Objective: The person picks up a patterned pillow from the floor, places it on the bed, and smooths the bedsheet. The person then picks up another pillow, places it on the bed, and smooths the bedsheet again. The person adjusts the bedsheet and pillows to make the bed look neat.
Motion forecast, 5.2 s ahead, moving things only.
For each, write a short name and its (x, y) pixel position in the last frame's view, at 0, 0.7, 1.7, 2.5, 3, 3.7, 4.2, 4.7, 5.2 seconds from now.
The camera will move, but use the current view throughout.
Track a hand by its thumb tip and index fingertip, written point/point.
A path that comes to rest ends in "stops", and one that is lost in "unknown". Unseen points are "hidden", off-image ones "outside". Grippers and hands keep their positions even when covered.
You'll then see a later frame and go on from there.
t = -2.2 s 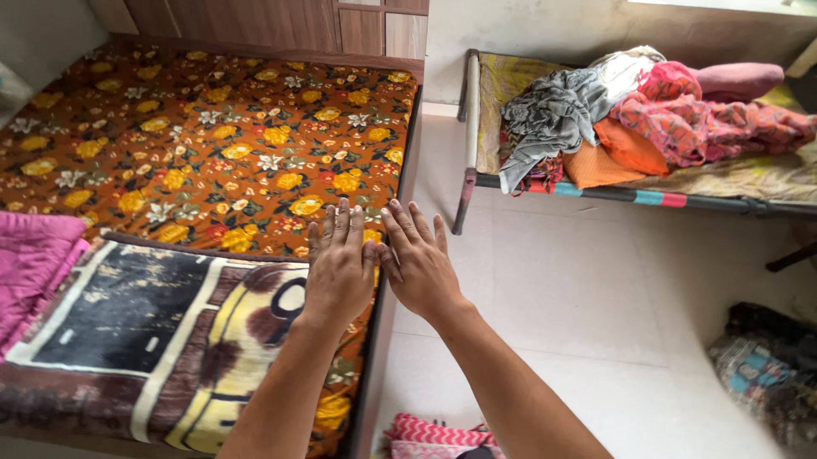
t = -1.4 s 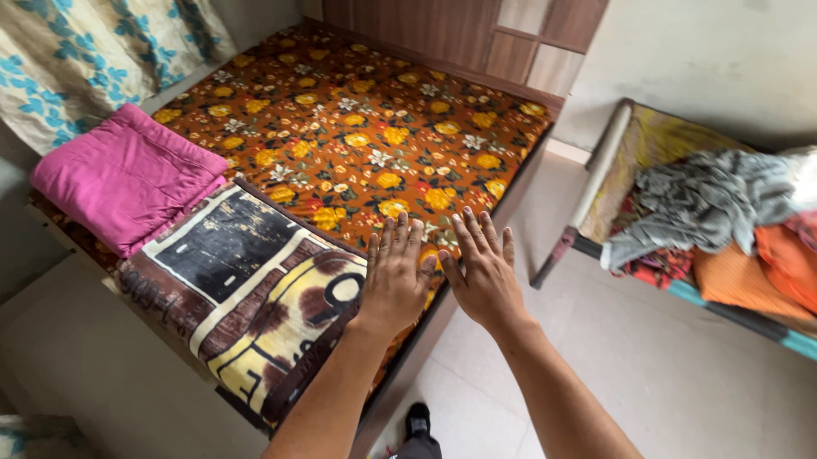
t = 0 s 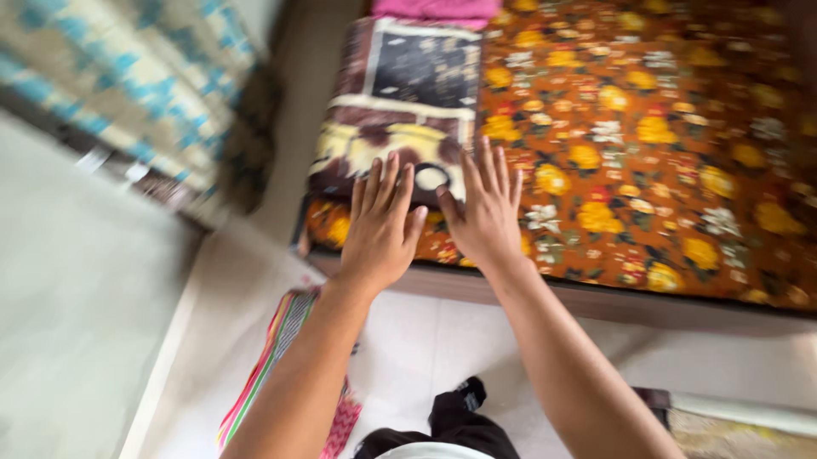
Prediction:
pink striped patterned pillow: (306, 363) (306, 363) (306, 363) (271, 331) (288, 301) (340, 286) (421, 254) (554, 194) (591, 157)
left hand: (422, 212)/(406, 167) (252, 292)/(213, 265) (221, 350)/(192, 343) (243, 342)/(241, 344) (203, 269)/(92, 277) (261, 254)/(238, 225) (449, 180)/(435, 128) (603, 83)/(585, 73) (655, 54)/(655, 47)
right hand: (441, 189)/(463, 149) (263, 268)/(258, 225) (222, 335)/(216, 311) (246, 303)/(251, 291) (324, 307)/(306, 304) (394, 215)/(375, 201) (475, 189)/(489, 145) (620, 119)/(641, 75) (663, 94)/(684, 68)

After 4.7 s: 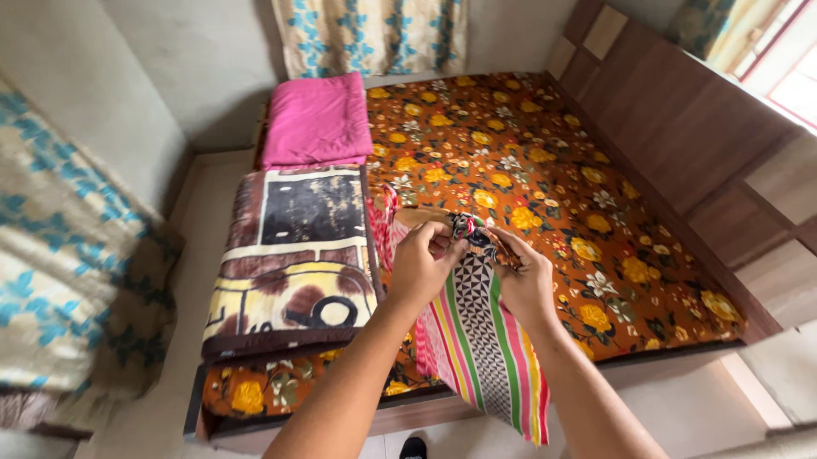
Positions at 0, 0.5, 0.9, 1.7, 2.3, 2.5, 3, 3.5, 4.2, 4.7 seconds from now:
pink striped patterned pillow: (470, 325) (500, 253) (533, 243) (516, 244) (530, 219) (549, 210) (581, 182) (582, 185) (537, 191) (558, 194)
left hand: (465, 245)/(450, 238) (502, 199)/(500, 195) (524, 191)/(527, 170) (478, 179)/(491, 187) (530, 149)/(537, 148) (543, 131)/(557, 125) (575, 134)/(580, 112) (570, 144)/(570, 141) (562, 130)/(575, 118) (566, 146)/(555, 140)
right hand: (490, 265)/(491, 231) (519, 226)/(526, 204) (542, 201)/(530, 177) (538, 174)/(534, 179) (539, 155)/(528, 155) (548, 158)/(536, 159) (591, 92)/(592, 107) (576, 112)/(570, 129) (571, 136)/(577, 153) (580, 133)/(574, 141)

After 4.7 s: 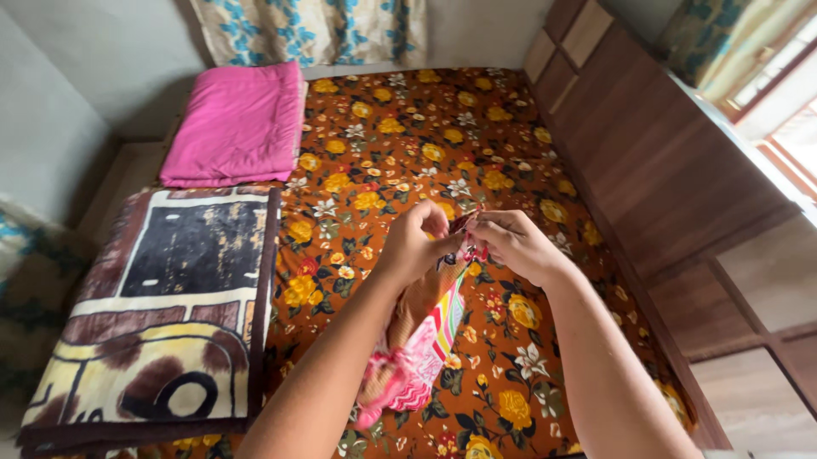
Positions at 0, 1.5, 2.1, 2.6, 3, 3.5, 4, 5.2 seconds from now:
pink striped patterned pillow: (421, 325) (439, 329) (451, 328) (453, 325) (449, 322) (440, 325) (440, 330) (475, 297)
left hand: (460, 238)/(449, 225) (476, 218)/(471, 216) (491, 255)/(494, 247) (469, 244)/(461, 240) (458, 250)/(455, 242) (431, 264)/(428, 254) (454, 274)/(444, 274) (456, 253)/(456, 242)
right hand: (475, 227)/(468, 237) (475, 230)/(466, 242) (497, 221)/(494, 234) (483, 247)/(478, 263) (482, 263)/(480, 254) (492, 252)/(494, 241) (473, 290)/(459, 238) (486, 246)/(478, 242)

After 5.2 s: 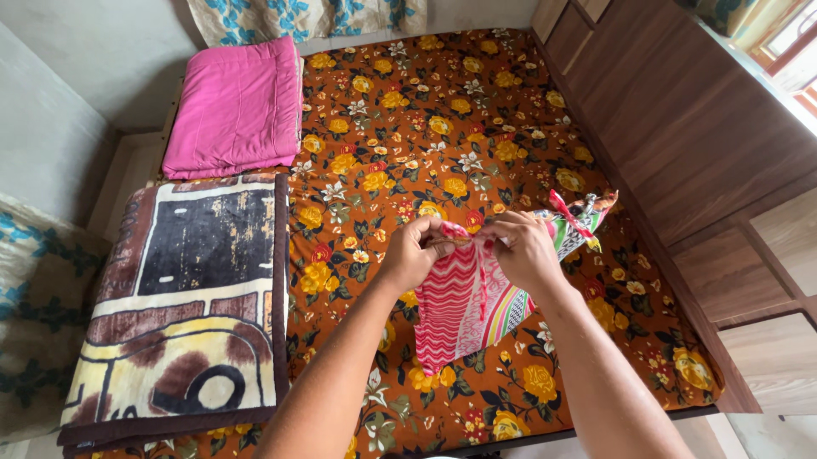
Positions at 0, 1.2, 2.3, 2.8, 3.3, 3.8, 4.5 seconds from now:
pink striped patterned pillow: (475, 291) (462, 291) (457, 300) (457, 301) (463, 308) stops
left hand: (455, 246)/(454, 233) (426, 247)/(411, 228) (426, 258)/(427, 253) (411, 270)/(424, 253) (463, 274)/(462, 259) (464, 267)/(463, 261) (503, 271)/(492, 230)
right hand: (486, 238)/(477, 234) (530, 226)/(530, 220) (456, 246)/(447, 240) (468, 238)/(464, 236) (468, 247)/(467, 247) (501, 250)/(490, 236) (495, 243)/(492, 233)

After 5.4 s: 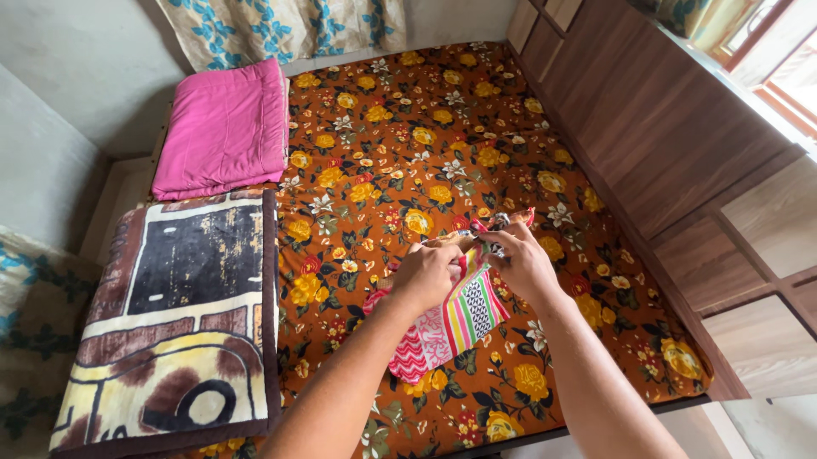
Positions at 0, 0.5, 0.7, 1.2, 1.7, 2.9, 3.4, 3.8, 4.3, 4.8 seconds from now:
left hand: (461, 267)/(458, 267) (480, 247)/(501, 213) (483, 251)/(513, 233) (472, 238)/(470, 241) (470, 243)/(466, 245) (451, 244)/(451, 245) (468, 263)/(468, 272) (460, 289)/(452, 289) (466, 268)/(446, 253) (469, 270)/(463, 276)
right hand: (485, 256)/(483, 237) (497, 259)/(493, 252) (498, 260)/(491, 251) (488, 247)/(486, 238) (477, 253)/(482, 240) (480, 259)/(479, 256) (490, 257)/(485, 251) stops

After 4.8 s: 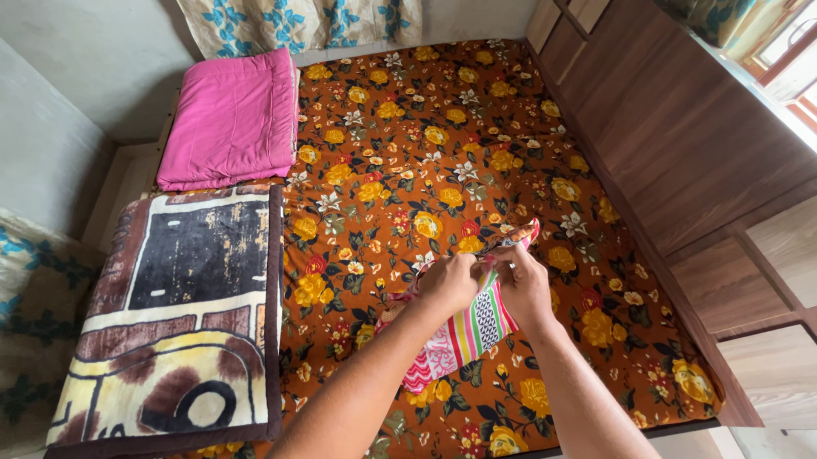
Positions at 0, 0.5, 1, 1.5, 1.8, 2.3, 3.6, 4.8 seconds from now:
pink striped patterned pillow: (453, 321) (454, 318) (446, 315) (436, 299) (428, 285) (486, 226) (506, 127) (565, 36)
left hand: (479, 273)/(472, 278) (455, 268)/(452, 262) (453, 260)/(438, 246) (407, 235)/(425, 235) (440, 212)/(457, 205) (410, 277)/(425, 298) (408, 105)/(405, 103) (510, 10)/(491, 23)
right hand: (500, 261)/(498, 256) (489, 265)/(488, 259) (480, 258)/(484, 244) (455, 268)/(467, 211) (459, 246)/(462, 212) (543, 182)/(542, 173) (612, 153)/(619, 142) (650, 51)/(650, 46)

